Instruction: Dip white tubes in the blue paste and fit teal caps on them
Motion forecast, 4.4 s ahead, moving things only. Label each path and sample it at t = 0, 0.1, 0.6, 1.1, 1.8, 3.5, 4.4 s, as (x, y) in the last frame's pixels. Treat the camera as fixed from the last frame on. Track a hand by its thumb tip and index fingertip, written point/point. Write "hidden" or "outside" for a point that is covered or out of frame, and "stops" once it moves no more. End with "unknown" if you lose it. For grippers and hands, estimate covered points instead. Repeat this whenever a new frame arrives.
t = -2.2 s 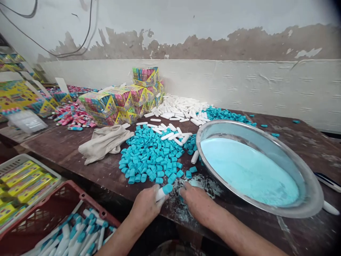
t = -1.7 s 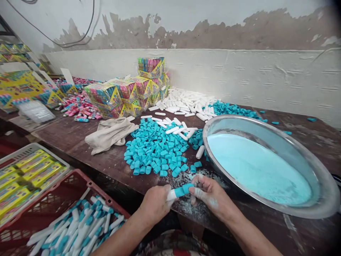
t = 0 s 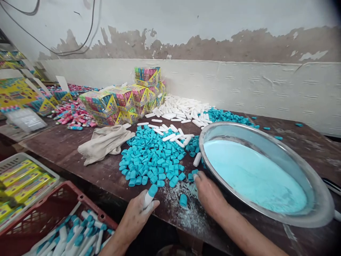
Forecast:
white tube: (148, 199) (148, 197) (144, 201) (144, 202) (153, 201) (165, 214) (150, 205)
teal cap: (153, 190) (153, 187) (149, 192) (149, 192) (157, 192) (175, 207) (158, 195)
teal cap: hidden hidden hidden hidden (179, 187) (185, 199) hidden
left hand: (157, 198)/(152, 203) (157, 198)/(153, 203) (154, 200)/(147, 207) (154, 201)/(147, 207) (164, 202)/(161, 204) (172, 219)/(165, 218) (161, 206)/(152, 211)
right hand: (200, 185)/(192, 180) (198, 179)/(190, 175) (178, 168)/(177, 166) (183, 165)/(181, 168) (183, 190)/(180, 187) (186, 195)/(185, 193) unknown

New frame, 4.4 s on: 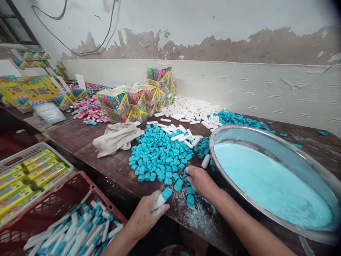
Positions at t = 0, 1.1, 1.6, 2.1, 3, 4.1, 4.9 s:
white tube: (159, 202) (93, 246) hidden hidden hidden hidden hidden
white tube: (206, 161) (206, 161) (206, 161) (203, 161) (260, 184) (234, 174) (245, 175)
left hand: (169, 204)/(160, 208) (105, 250)/(103, 243) (181, 167)/(181, 163) (202, 165)/(201, 166) (187, 196)/(186, 192) (179, 199)/(180, 193) (195, 195)/(197, 188)

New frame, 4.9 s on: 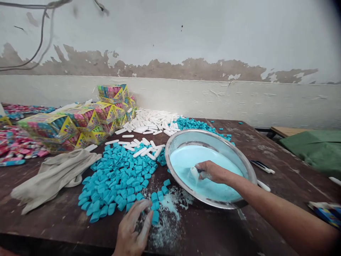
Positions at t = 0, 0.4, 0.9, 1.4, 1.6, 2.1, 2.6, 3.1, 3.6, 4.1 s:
teal cap: (155, 218) (155, 218) (155, 218) (155, 218) (155, 218) (155, 218) (154, 216) (157, 219) (166, 232) (170, 225)
white tube: (194, 173) (202, 172) (209, 172) (206, 180) (174, 173) (125, 216) (124, 219) (149, 232) (157, 239) (164, 229)
left hand: (150, 212)/(152, 204) (204, 175)/(201, 174) (210, 175)/(213, 175) (209, 183)/(211, 178) (179, 180)/(179, 177) (127, 211)/(130, 215) (124, 215)/(127, 219) (149, 235)/(148, 242) (161, 248)/(156, 241) (159, 235)/(160, 228)
right hand: (202, 178)/(199, 179) (209, 178)/(205, 178) (211, 177)/(207, 177) (209, 181)/(203, 180) (206, 188)/(199, 179) (160, 213)/(158, 217) (154, 219)/(153, 212) (154, 219)/(160, 217) (160, 236)/(165, 239) (163, 229)/(173, 233)

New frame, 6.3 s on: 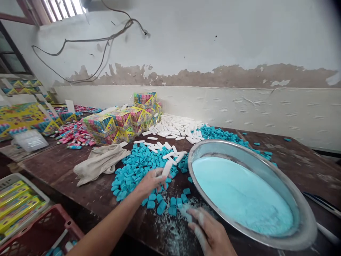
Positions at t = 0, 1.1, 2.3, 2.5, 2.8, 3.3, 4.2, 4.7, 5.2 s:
white tube: (167, 169) hidden (221, 188) (221, 188) (220, 187) (237, 191) (220, 197) (161, 210) (154, 218)
left hand: (168, 176)/(170, 176) (159, 219)/(161, 212) (159, 219)/(161, 212) (159, 219)/(162, 212) (161, 218)/(165, 211) (235, 198)/(231, 194) (219, 197)/(227, 195) (165, 215)/(170, 211) (157, 221)/(163, 216)
right hand: (193, 220)/(186, 207) (211, 185)/(213, 192) (226, 194)/(223, 196) (217, 194)/(215, 198) (227, 192)/(222, 191) (247, 197)/(239, 191) (246, 215)/(239, 212) (202, 243)/(193, 229) (188, 233)/(184, 227)

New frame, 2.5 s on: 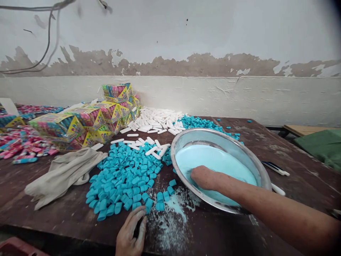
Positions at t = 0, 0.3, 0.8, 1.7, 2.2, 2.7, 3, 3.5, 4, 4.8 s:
teal cap: (160, 206) (160, 206) (160, 206) (160, 206) (160, 206) (160, 206) (160, 206) (160, 206) (161, 211) (162, 222)
white tube: (202, 173) (202, 173) (216, 173) (202, 184) (146, 212) (140, 221) (130, 217) (130, 220) (134, 224) (143, 234)
left hand: (145, 220)/(148, 213) (147, 219)/(150, 211) (214, 180)/(211, 178) (201, 184)/(208, 180) (150, 216)/(155, 209) (143, 223)/(149, 216) (134, 219)/(139, 215) (131, 219)/(135, 214) (136, 224)/(140, 219) (145, 235)/(150, 235)
right hand: (200, 179)/(198, 184) (208, 176)/(204, 176) (224, 177)/(217, 173) (224, 193)/(218, 191) (188, 232)/(179, 221) (176, 225)/(172, 219) (174, 222)/(168, 219) (165, 205)/(163, 209) unknown

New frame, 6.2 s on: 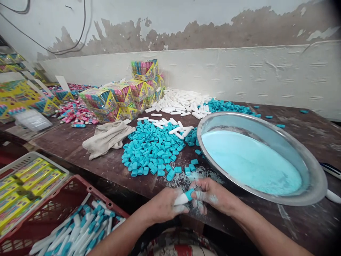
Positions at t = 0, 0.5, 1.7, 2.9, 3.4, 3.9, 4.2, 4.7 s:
teal cap: (190, 194) (194, 192) (175, 186) (168, 186) (158, 176) (147, 172) (145, 172) (147, 169)
white tube: (181, 200) (188, 195) (168, 191) (161, 191) (153, 184) (144, 180) (142, 180) (144, 177)
left hand: (188, 208)/(183, 206) (185, 199)/(186, 198) (174, 192)/(171, 195) (168, 194)/(163, 197) (161, 183)/(157, 188) (149, 176)/(149, 181) (147, 177)/(148, 181) (152, 174)/(152, 177)
right hand: (191, 195)/(194, 197) (196, 196)/(198, 198) (185, 180)/(186, 180) (189, 182)/(187, 185) (175, 172)/(173, 171) (177, 169)/(174, 166) (164, 168)/(165, 167) (164, 170)/(160, 168)

